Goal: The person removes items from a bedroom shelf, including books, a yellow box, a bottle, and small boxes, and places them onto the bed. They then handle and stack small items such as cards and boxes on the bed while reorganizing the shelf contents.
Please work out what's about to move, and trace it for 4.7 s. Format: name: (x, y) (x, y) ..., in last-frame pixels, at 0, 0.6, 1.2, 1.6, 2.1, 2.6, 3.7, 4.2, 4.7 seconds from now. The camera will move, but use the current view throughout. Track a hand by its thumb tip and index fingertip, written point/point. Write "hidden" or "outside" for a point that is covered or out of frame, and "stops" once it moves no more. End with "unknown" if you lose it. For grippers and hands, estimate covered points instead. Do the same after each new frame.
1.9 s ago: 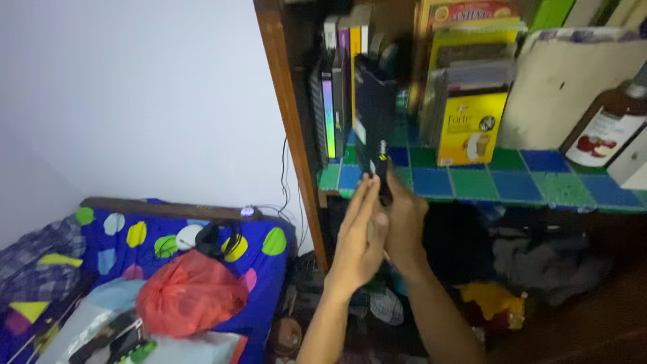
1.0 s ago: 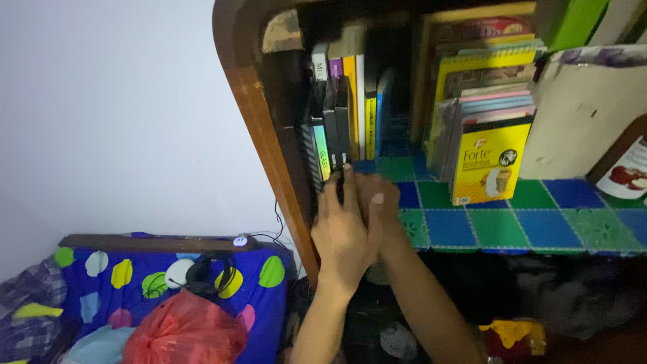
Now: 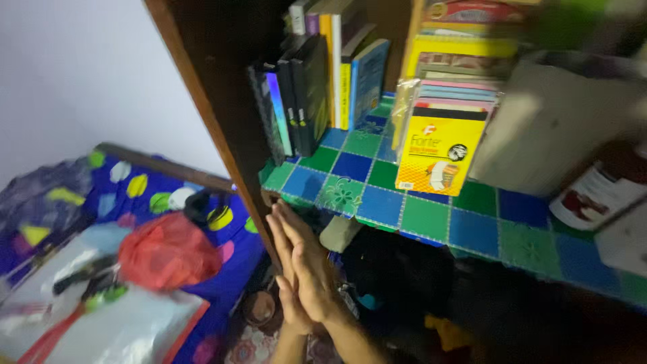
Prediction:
left hand: (284, 282)/(282, 233) outside/(211, 329) (413, 254)/(412, 224) (429, 221)/(433, 196) (386, 290)/(388, 250) outside outside outside outside
right hand: (298, 246)/(278, 210) outside (381, 239)/(394, 206) (397, 236)/(411, 208) (391, 274)/(390, 267) outside outside outside outside

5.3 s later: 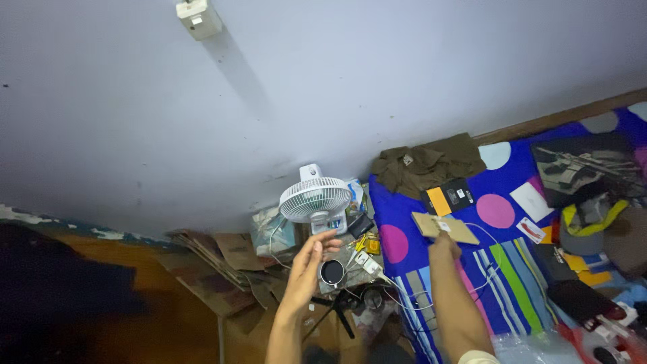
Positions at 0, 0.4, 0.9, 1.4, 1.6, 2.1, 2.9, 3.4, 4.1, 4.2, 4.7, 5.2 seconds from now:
flat tan cardboard box: (445, 227) (450, 234) outside outside outside outside hidden hidden hidden hidden hidden hidden
left hand: (319, 243)/(335, 234) (337, 259)/(352, 248) outside/(335, 345) outside outside outside unknown
right hand: (439, 218)/(441, 216) (450, 254)/(452, 243) outside outside outside unknown

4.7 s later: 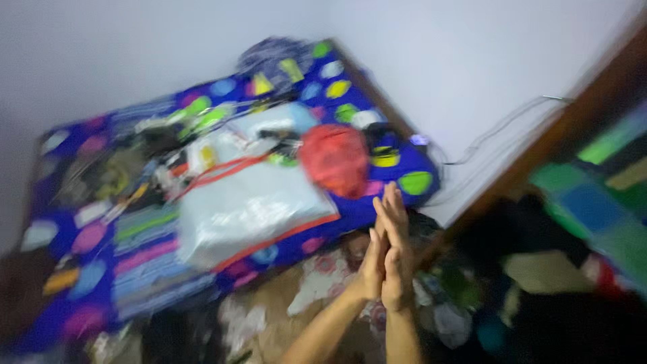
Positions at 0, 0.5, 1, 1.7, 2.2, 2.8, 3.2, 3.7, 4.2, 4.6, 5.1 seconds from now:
black and orange screen protector box: (63, 276) (63, 276) (63, 276) (63, 276) (64, 264) (16, 262) (55, 257) (171, 284) outside (617, 344) outside
left hand: (382, 240)/(389, 202) (30, 304)/(33, 261) outside outside outside outside/(18, 291) (18, 297)/(35, 280) (145, 302)/(157, 288) outside outside/(517, 305) (629, 246)/(640, 185)
right hand: (395, 252)/(378, 201) (130, 326)/(100, 299) (52, 284)/(49, 287) (42, 262)/(63, 273) (46, 274)/(56, 274) (25, 222)/(8, 220) (104, 255)/(71, 234) (207, 276)/(185, 266) outside (526, 339)/outside (626, 183)/outside

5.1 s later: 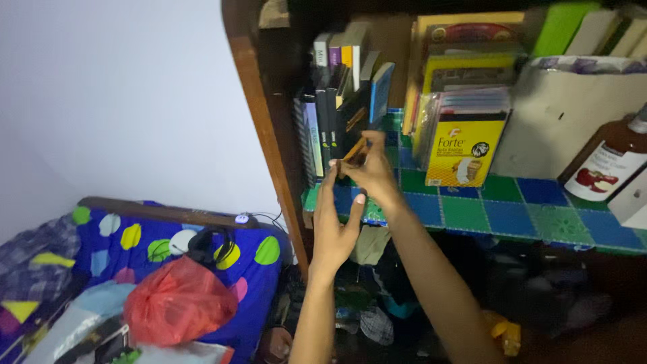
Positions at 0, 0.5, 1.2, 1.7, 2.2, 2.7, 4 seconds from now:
left hand: (362, 195)/(336, 163) (358, 175)/(357, 152) (343, 261)/(346, 220) (244, 361)/(205, 331) outside outside unknown
right hand: (339, 162)/(365, 135) (331, 178)/(357, 123) (352, 216)/(353, 187) outside/(274, 346) outside outside outside

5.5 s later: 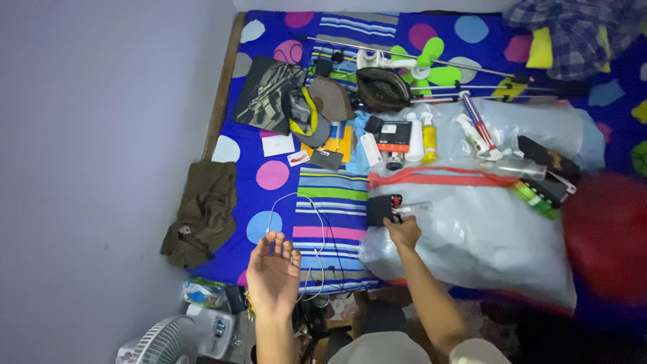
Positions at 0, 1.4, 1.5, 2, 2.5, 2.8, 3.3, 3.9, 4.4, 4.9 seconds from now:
clear plastic spray bottle: (518, 168) (518, 168) (518, 168) (518, 168) (517, 181) (498, 183) (488, 204) (471, 209) stops
hammer with stars-and-stripes handle: (479, 124) (479, 124) (479, 124) (479, 124) (479, 124) (479, 124) (479, 124) (479, 124) (485, 135) (483, 139)
left hand: (260, 243)/(271, 237) (291, 361)/(311, 301) (318, 357)/(335, 295) (482, 234)/(491, 217) (473, 231)/(475, 213) (465, 238)/(468, 221) (462, 249)/(465, 232) (456, 254)/(457, 239) (436, 259)/(438, 246) (419, 259)/(422, 249)
right hand: (383, 215)/(403, 219) outside outside (590, 244)/(579, 234) (534, 185)/(561, 168) (517, 185)/(529, 184) (521, 215)/(512, 217) (494, 211)/(494, 211) (501, 159)/(511, 149) (491, 174)/(497, 159)

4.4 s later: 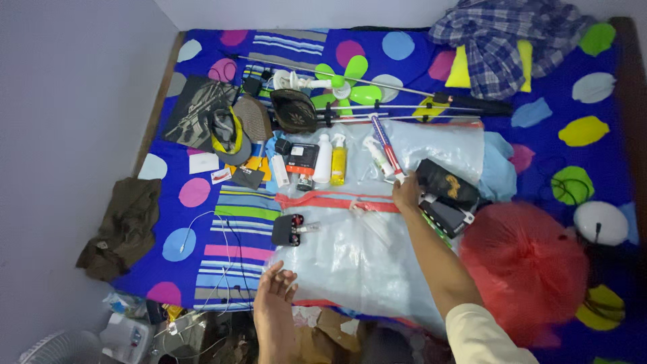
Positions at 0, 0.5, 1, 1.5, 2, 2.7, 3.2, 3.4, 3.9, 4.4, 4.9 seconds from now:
hammer with stars-and-stripes handle: (387, 149) (394, 151) (387, 201) outside outside hidden hidden hidden hidden hidden hidden
left hand: (265, 278)/(279, 265) (272, 276)/(286, 265) (323, 258)/(326, 243) outside outside unknown
right hand: (393, 175)/(406, 164) (396, 188)/(403, 173) (416, 194)/(417, 206) outside outside outside unknown

